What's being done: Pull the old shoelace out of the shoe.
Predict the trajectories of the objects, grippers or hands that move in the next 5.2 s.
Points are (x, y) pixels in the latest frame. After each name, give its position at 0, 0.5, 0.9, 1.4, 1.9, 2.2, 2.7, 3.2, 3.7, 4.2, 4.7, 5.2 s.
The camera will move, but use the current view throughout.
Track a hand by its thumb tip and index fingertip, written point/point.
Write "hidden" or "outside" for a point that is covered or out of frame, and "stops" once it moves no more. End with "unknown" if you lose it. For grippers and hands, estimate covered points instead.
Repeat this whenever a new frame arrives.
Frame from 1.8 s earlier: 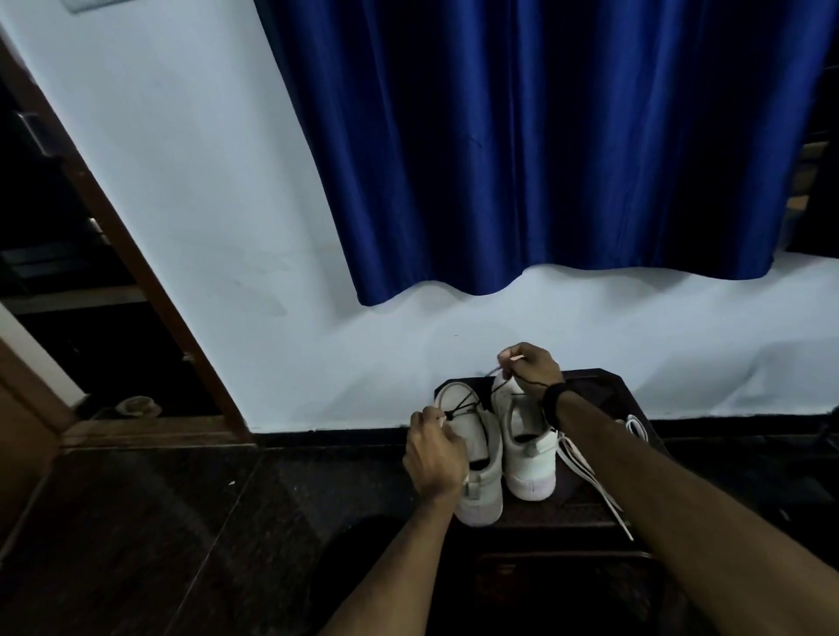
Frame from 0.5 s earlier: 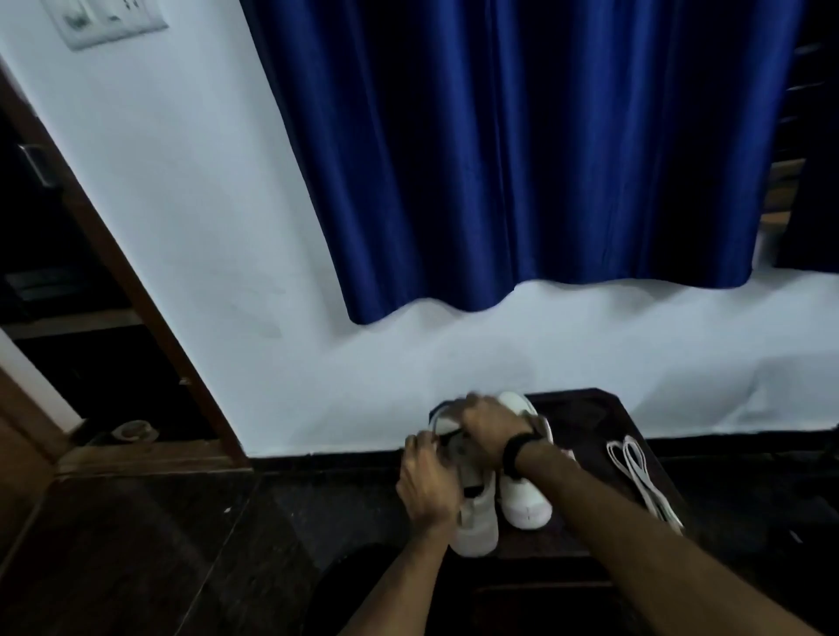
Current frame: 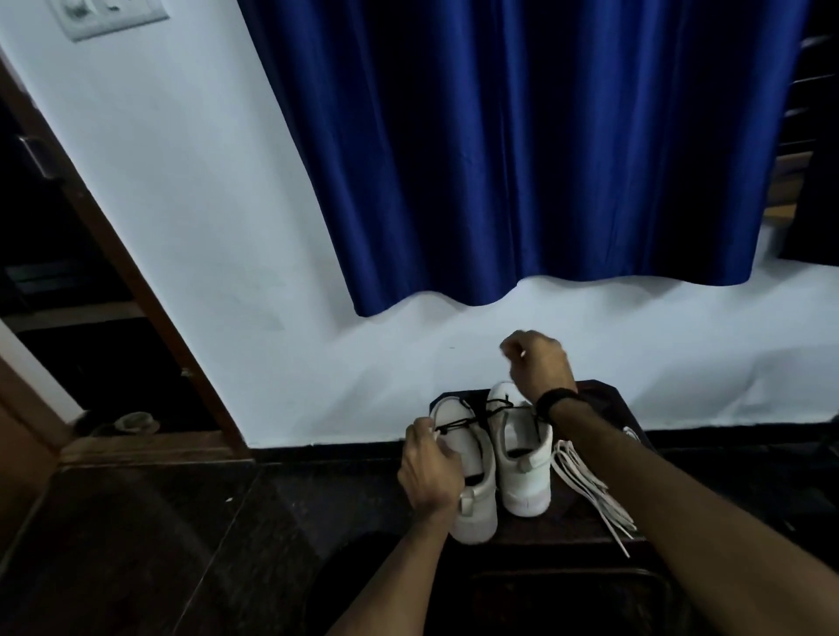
black shoelace: (461, 413) (457, 417) (465, 423) (461, 384) (412, 407) (471, 420) (418, 373) (453, 376) (447, 431) (448, 380) (461, 354) (465, 368)
left hand: (441, 441)/(436, 424) (443, 444)/(436, 424) (450, 423)/(453, 421) (456, 377)/(464, 379) (389, 370)/(368, 372) (468, 427)/(476, 421) (383, 337)/(388, 336) (440, 376)/(447, 384) (432, 419)/(427, 424) (445, 425)/(443, 405) (451, 336)/(467, 347) (464, 405)/(476, 415)
right hand: (518, 354)/(507, 351) (499, 362)/(491, 356) (477, 424)/(476, 412) (482, 446)/(490, 442) (483, 446)/(488, 442) (483, 443)/(489, 440) (482, 440)/(491, 437) (484, 446)/(491, 440) (458, 433)/(463, 431) (459, 360)/(458, 367) (447, 416)/(448, 406) (476, 343)/(462, 350)

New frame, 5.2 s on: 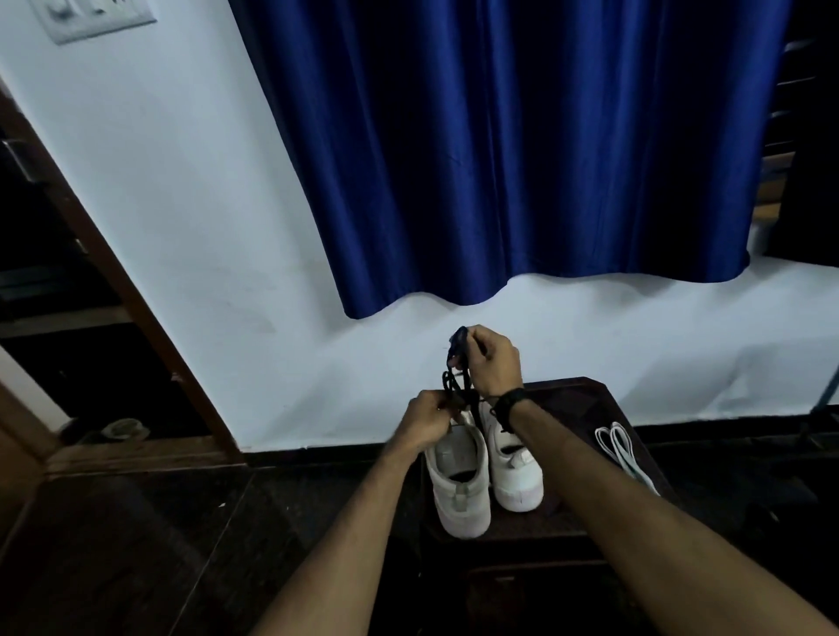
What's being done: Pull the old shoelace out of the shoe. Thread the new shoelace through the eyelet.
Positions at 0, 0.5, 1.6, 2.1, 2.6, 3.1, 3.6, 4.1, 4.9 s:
black shoelace: (458, 367) (444, 353) (440, 388) (344, 478) (354, 584) hidden hidden hidden hidden
white shoelace: (587, 476) (587, 476) (587, 476) (587, 476) (587, 476) (587, 476) (587, 476) (587, 476) (603, 422)
left hand: (457, 404)/(469, 413) (429, 338)/(442, 341) (441, 406)/(441, 387) (352, 470)/(361, 471) (337, 584)/(342, 579) (355, 516)/(359, 514) (445, 415)/(450, 414) (502, 434)/(488, 426) (581, 407)/(559, 428)
right hand: (467, 342)/(454, 349) (454, 395)/(446, 401) (469, 395)/(444, 381) (357, 500)/(340, 469) (361, 596)/(361, 563) (367, 545)/(362, 523) (455, 431)/(454, 409) (526, 432)/(539, 417) (579, 419)/(580, 437)

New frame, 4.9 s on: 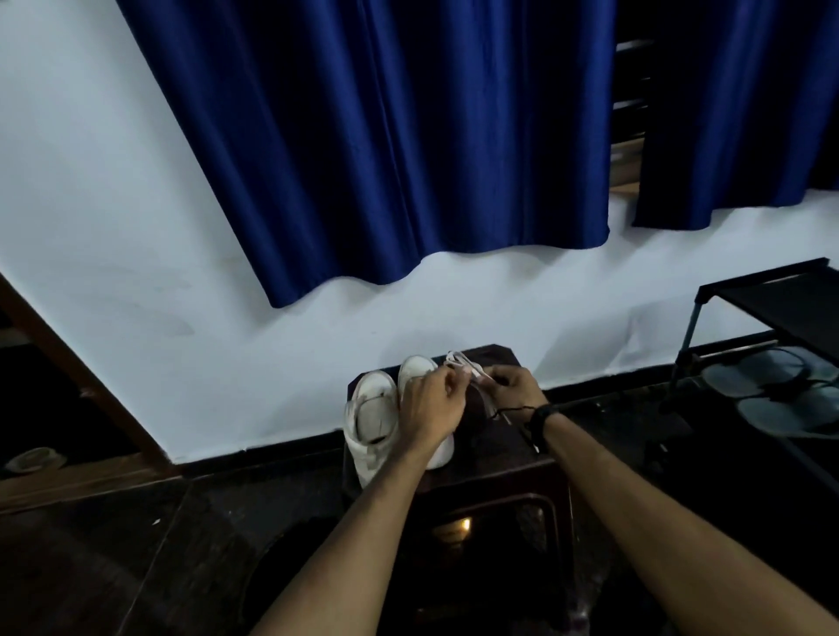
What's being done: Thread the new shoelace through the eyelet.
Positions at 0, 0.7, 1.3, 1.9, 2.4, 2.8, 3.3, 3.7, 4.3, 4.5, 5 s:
white shoelace: (468, 368) (477, 404) (485, 425) (481, 417) (482, 422) (485, 420) (484, 420) (485, 413) (484, 418) (484, 427) (484, 429)
white sneaker, right foot: (422, 409) (422, 409) (422, 409) (422, 409) (427, 412) (429, 407) (428, 407) (439, 398) (433, 396) (430, 413) (428, 415)
left hand: (469, 364)/(456, 386) (415, 337)/(410, 339) (436, 356)/(430, 360) (419, 339)/(412, 354) (396, 384)/(401, 390) (403, 381)/(410, 368) (403, 372)/(409, 364) (411, 381)/(420, 370) (405, 384)/(416, 375) (401, 391)/(409, 390) (401, 377)/(408, 374)
right hand: (473, 376)/(475, 392) (478, 352)/(471, 365) (437, 369)/(426, 356) (430, 347)/(423, 349) (421, 358)/(411, 355) (425, 345)/(416, 348) (423, 343)/(421, 347) (428, 339)/(427, 344) (432, 341)/(428, 345) (428, 358)/(426, 362) (427, 358)/(425, 363)

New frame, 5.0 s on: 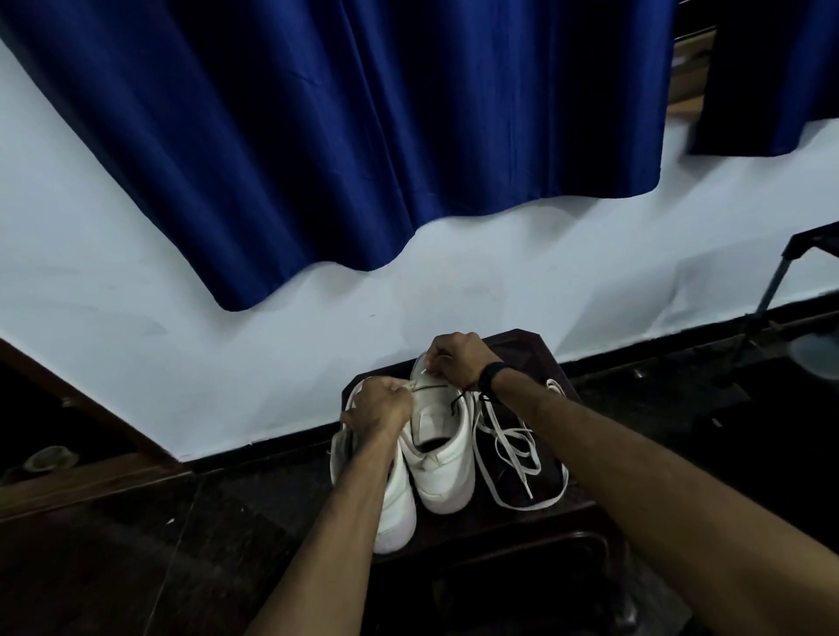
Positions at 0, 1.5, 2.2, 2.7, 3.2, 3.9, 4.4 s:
left hand: (401, 391)/(411, 383) (400, 387)/(409, 387) (399, 394)/(408, 395) (400, 385)/(404, 386) (396, 390)/(408, 385) (403, 389)/(403, 378) (387, 357)/(403, 386)

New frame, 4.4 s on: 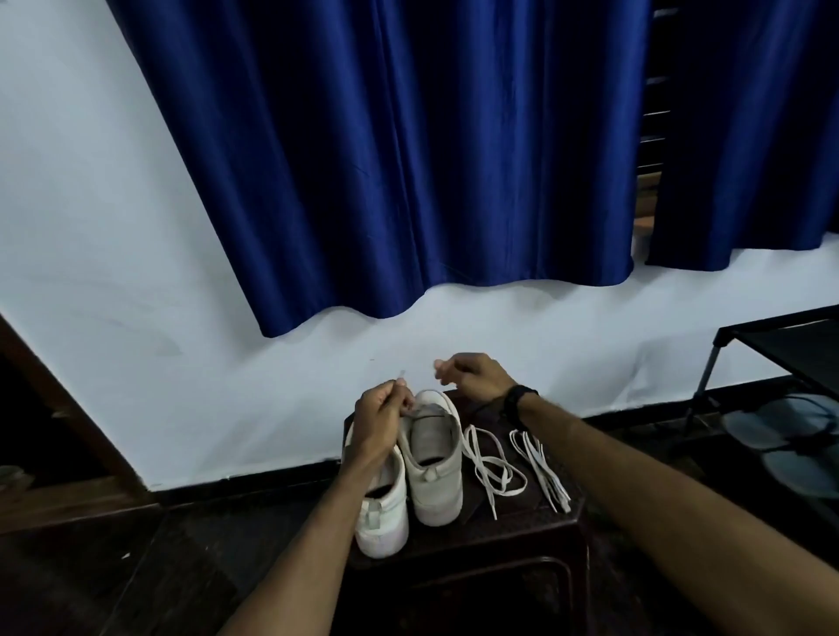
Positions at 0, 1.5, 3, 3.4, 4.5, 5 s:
white shoelace: (488, 462) (486, 446) (474, 421) (506, 465) (516, 476) (515, 479)
left hand: (400, 382)/(412, 406) (423, 381)/(432, 405) (428, 388)/(413, 375) (450, 396)/(436, 414) (442, 412)/(444, 411) (439, 418)/(446, 416)
right hand: (434, 370)/(438, 383) (448, 374)/(460, 394) (479, 467)/(479, 472) (472, 409)/(463, 410) (466, 414)/(456, 412) (456, 412)/(449, 410)

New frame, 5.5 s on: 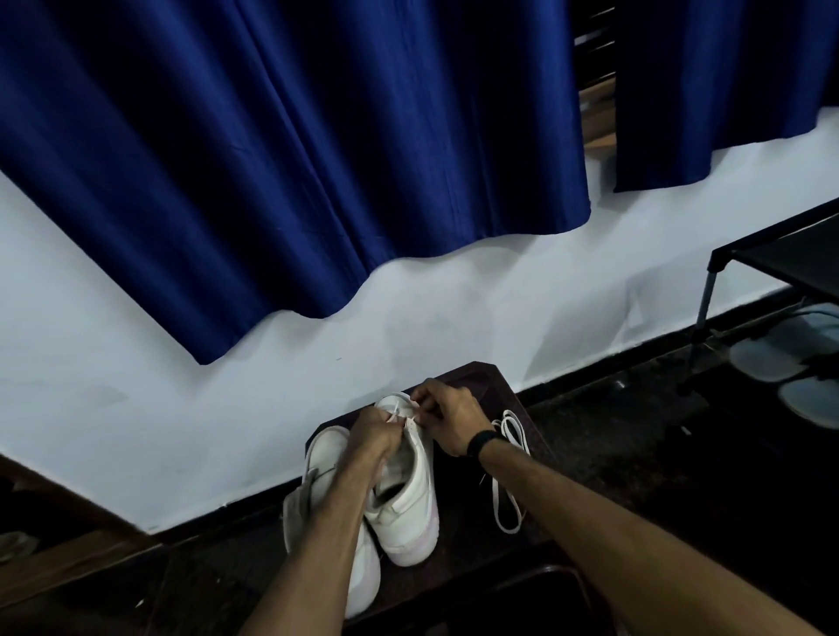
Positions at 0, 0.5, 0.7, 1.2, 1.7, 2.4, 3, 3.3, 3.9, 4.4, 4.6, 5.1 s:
white shoelace: (496, 479) (453, 435) (411, 413) (325, 354) (281, 373) (372, 461) (346, 422) (317, 437) (309, 432) (314, 437) (303, 422) (236, 400)
white sneaker, right foot: (402, 485) (398, 487) (393, 490) (388, 493) (387, 499) (377, 522) (377, 522) (377, 522) (377, 522) (377, 522) (377, 522) (386, 491)
left hand: (404, 416)/(404, 431) (393, 422)/(398, 428) (370, 405)/(371, 420) (282, 310)/(279, 301) (239, 324)/(237, 320) (330, 449)/(348, 465) (281, 369)/(287, 369) (269, 353)/(278, 348) (285, 338)/(295, 331) (286, 338)/(303, 335) (254, 320)/(262, 314) (111, 191)/(104, 184)
right hand: (420, 417)/(415, 404) (401, 455)/(411, 433) (411, 442)/(418, 441) (410, 449)/(419, 438) (374, 438)/(372, 414) (362, 466)/(360, 474) (316, 331)/(306, 358) (296, 331)/(307, 350) (276, 339)/(287, 352) (278, 346)/(292, 355) (317, 405)/(346, 420) (371, 514)/(369, 490)

